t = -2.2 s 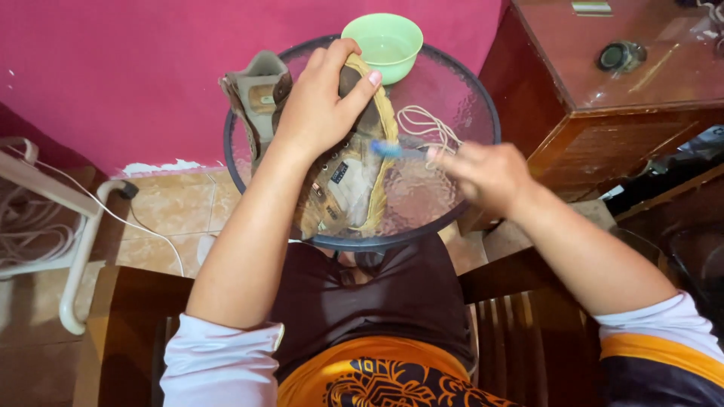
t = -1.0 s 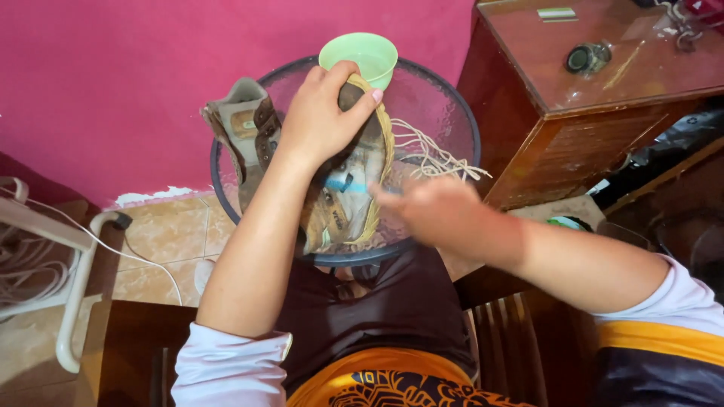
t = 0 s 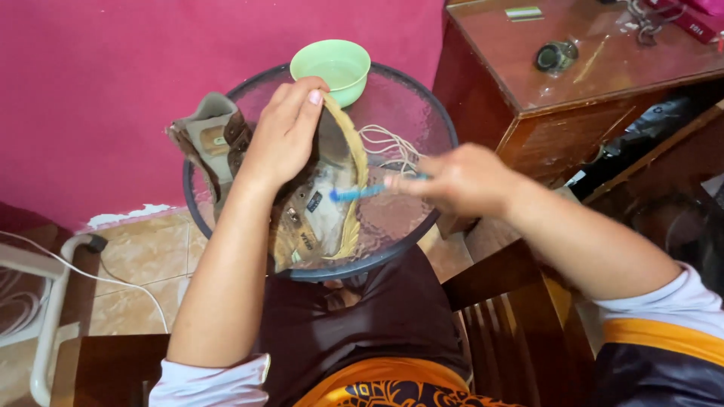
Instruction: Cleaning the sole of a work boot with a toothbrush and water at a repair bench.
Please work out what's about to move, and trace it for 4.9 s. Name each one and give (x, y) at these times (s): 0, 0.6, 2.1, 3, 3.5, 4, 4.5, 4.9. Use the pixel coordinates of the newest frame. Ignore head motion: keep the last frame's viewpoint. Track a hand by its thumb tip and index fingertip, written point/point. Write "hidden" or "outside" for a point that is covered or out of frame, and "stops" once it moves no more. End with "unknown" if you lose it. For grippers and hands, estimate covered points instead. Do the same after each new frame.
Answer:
brown work boot with yellow sole: (325, 188) (324, 196) (319, 205) (321, 205) (328, 188) (320, 175) (312, 177) (315, 187)
blue toothbrush: (376, 189) (380, 178) (396, 162) (367, 122) (381, 171) (364, 176) (344, 254) (341, 231)
left hand: (318, 94)/(330, 85) (322, 104)/(341, 91) (320, 114)/(350, 107) (292, 107)/(352, 106) (307, 84)/(352, 89) (325, 90)/(322, 79) (309, 87)/(303, 84) (310, 103)/(306, 106)
right hand: (423, 188)/(392, 179) (435, 172)/(399, 165) (460, 162)/(420, 155) (446, 125)/(377, 122) (423, 167)/(388, 162) (406, 189)/(376, 182) (388, 242)/(362, 243) (382, 229)/(355, 225)

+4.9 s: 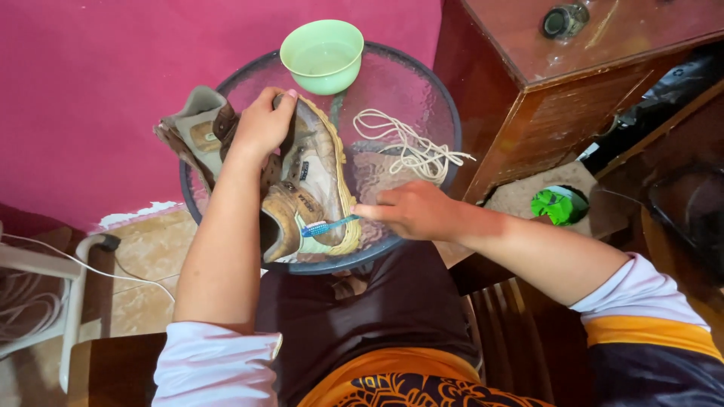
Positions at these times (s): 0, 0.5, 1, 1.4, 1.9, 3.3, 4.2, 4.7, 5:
brown work boot with yellow sole: (311, 179) (313, 198) (327, 196) (335, 188) (324, 186) (327, 180) (329, 180) (332, 180) (335, 180)
blue toothbrush: (339, 223) (330, 239) (365, 199) (381, 182) (384, 173) (383, 182) (391, 153) (377, 169) (379, 162)
left hand: (300, 91)/(297, 95) (306, 112)/(294, 121) (312, 109)/(290, 116) (330, 158)/(321, 152) (340, 223)/(321, 216) (342, 217)/(315, 212) (338, 221)/(314, 212) (351, 217)/(326, 210) (354, 216)/(326, 211)
right hand: (381, 219)/(354, 216) (372, 228)/(344, 221) (393, 206)/(375, 192) (400, 191)/(385, 179) (406, 183)/(392, 173) (402, 185)/(388, 175) (412, 173)/(398, 157) (399, 178)/(387, 163) (402, 170)/(389, 154)

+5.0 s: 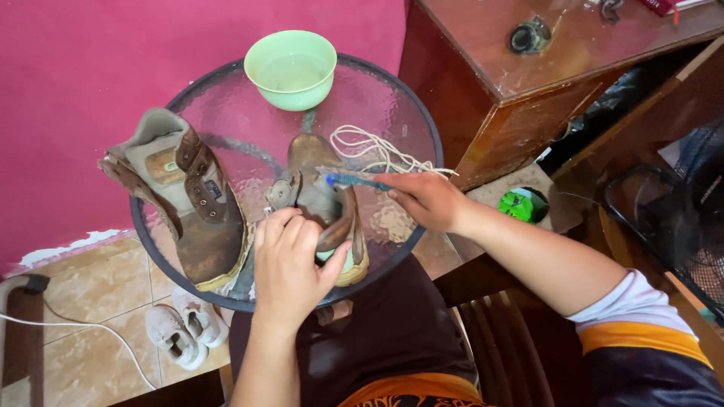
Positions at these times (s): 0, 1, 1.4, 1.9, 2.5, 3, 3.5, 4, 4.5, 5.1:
blue toothbrush: (366, 183) (376, 166) (375, 167) (369, 184) (372, 163) (377, 169) (373, 174) (360, 197) (356, 178) (363, 182)
left hand: (346, 244)/(316, 242) (339, 243)/(309, 243) (343, 242)/(313, 243) (344, 242)/(315, 243) (344, 243)/(315, 243) (347, 242)/(317, 243) (322, 223)/(310, 217) (313, 229)/(311, 229) (306, 233)/(304, 215) (332, 221)/(318, 184)
right hand: (391, 190)/(376, 174) (397, 184)/(382, 170) (398, 188)/(384, 173) (394, 196)/(379, 181) (395, 185)/(381, 171) (396, 187)/(383, 173) (390, 193)/(379, 183) (380, 208)/(370, 193) (381, 199)/(370, 188) (382, 199)/(370, 189)

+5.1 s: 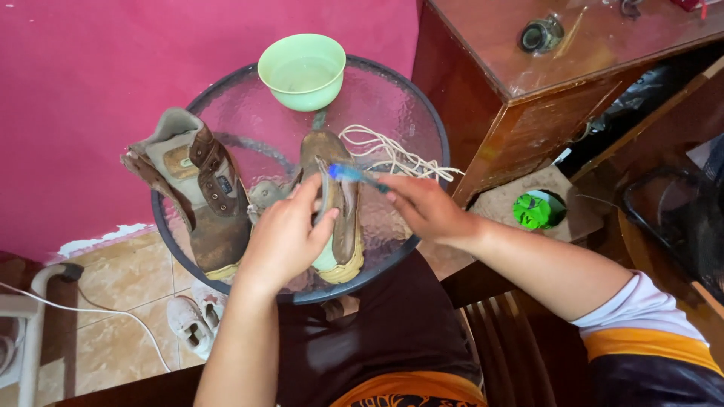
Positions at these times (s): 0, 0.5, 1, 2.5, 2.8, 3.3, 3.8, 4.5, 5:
blue toothbrush: (368, 180) (355, 187) (369, 177) (380, 164) (382, 162) (382, 151) (373, 159) (356, 119) (369, 140)
left hand: (334, 217)/(323, 181) (322, 218)/(328, 177) (330, 217)/(338, 178) (313, 220)/(300, 193) (319, 220)/(302, 220) (346, 229)/(326, 225) (362, 237)/(343, 238) (364, 240)/(340, 243) (365, 240)/(339, 243)
right hand: (386, 196)/(375, 186) (376, 202)/(368, 187) (393, 182)/(381, 170) (402, 179)/(399, 170) (405, 180)/(400, 172) (402, 169)/(391, 156) (394, 170)/(383, 158) (386, 126)/(368, 123) (397, 145)/(389, 138)

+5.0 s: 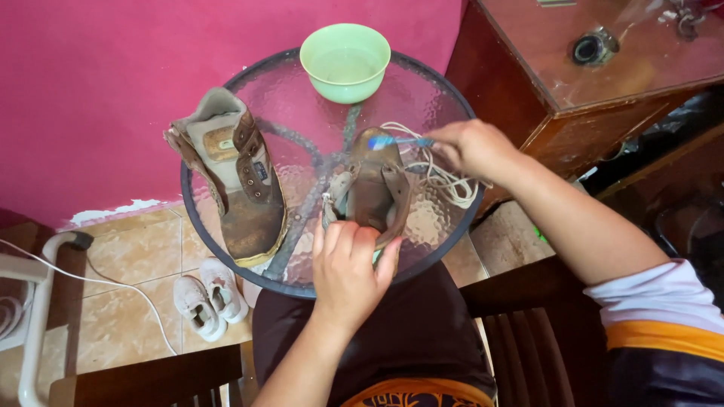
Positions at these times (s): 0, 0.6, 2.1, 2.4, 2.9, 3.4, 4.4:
brown work boot with yellow sole: (370, 197) (370, 196) (366, 201) (360, 201) (350, 201) (350, 198) (343, 201)
left hand: (400, 244)/(373, 245) (401, 243)/(375, 244) (384, 236)/(361, 241) (375, 231)/(349, 238) (365, 234)/(337, 239) (369, 237)/(341, 240) (349, 238)/(323, 246)
right hand: (433, 148)/(424, 141) (431, 151)/(422, 143) (426, 150)/(419, 141) (430, 157)/(419, 148) (432, 145)/(419, 138) (420, 152)/(406, 146) (428, 146)/(418, 144)

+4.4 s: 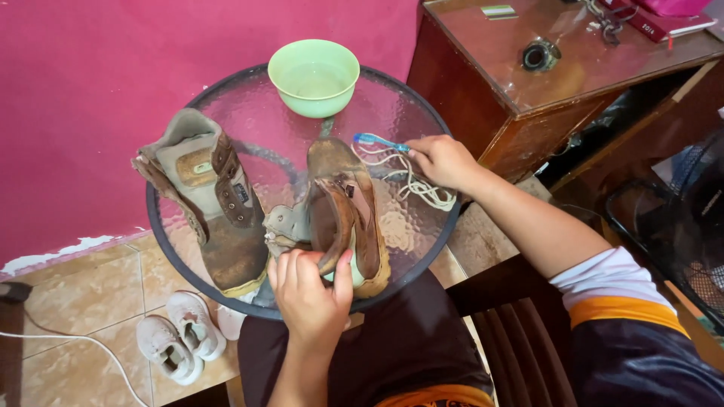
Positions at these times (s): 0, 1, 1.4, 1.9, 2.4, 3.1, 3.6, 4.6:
brown work boot with yellow sole: (337, 217) (339, 217) (337, 218) (334, 218) (339, 216) (346, 214) (357, 215) (353, 215)
blue toothbrush: (388, 144) (373, 150) (379, 158) (378, 155) (370, 152) (377, 142) (423, 115) (418, 133)
left hand: (347, 254)/(321, 265) (348, 252)/(322, 263) (343, 253)/(319, 266) (339, 255)/(314, 267) (347, 254)/(321, 266) (359, 249)/(333, 260) (382, 242)/(358, 233) (399, 276)/(355, 254)
right hand: (408, 155)/(397, 154) (398, 158)/(384, 158) (404, 164)/(391, 163) (407, 160)/(395, 155) (401, 154)/(385, 151) (402, 153)/(385, 147) (442, 131)/(435, 125) (441, 142)/(435, 134)

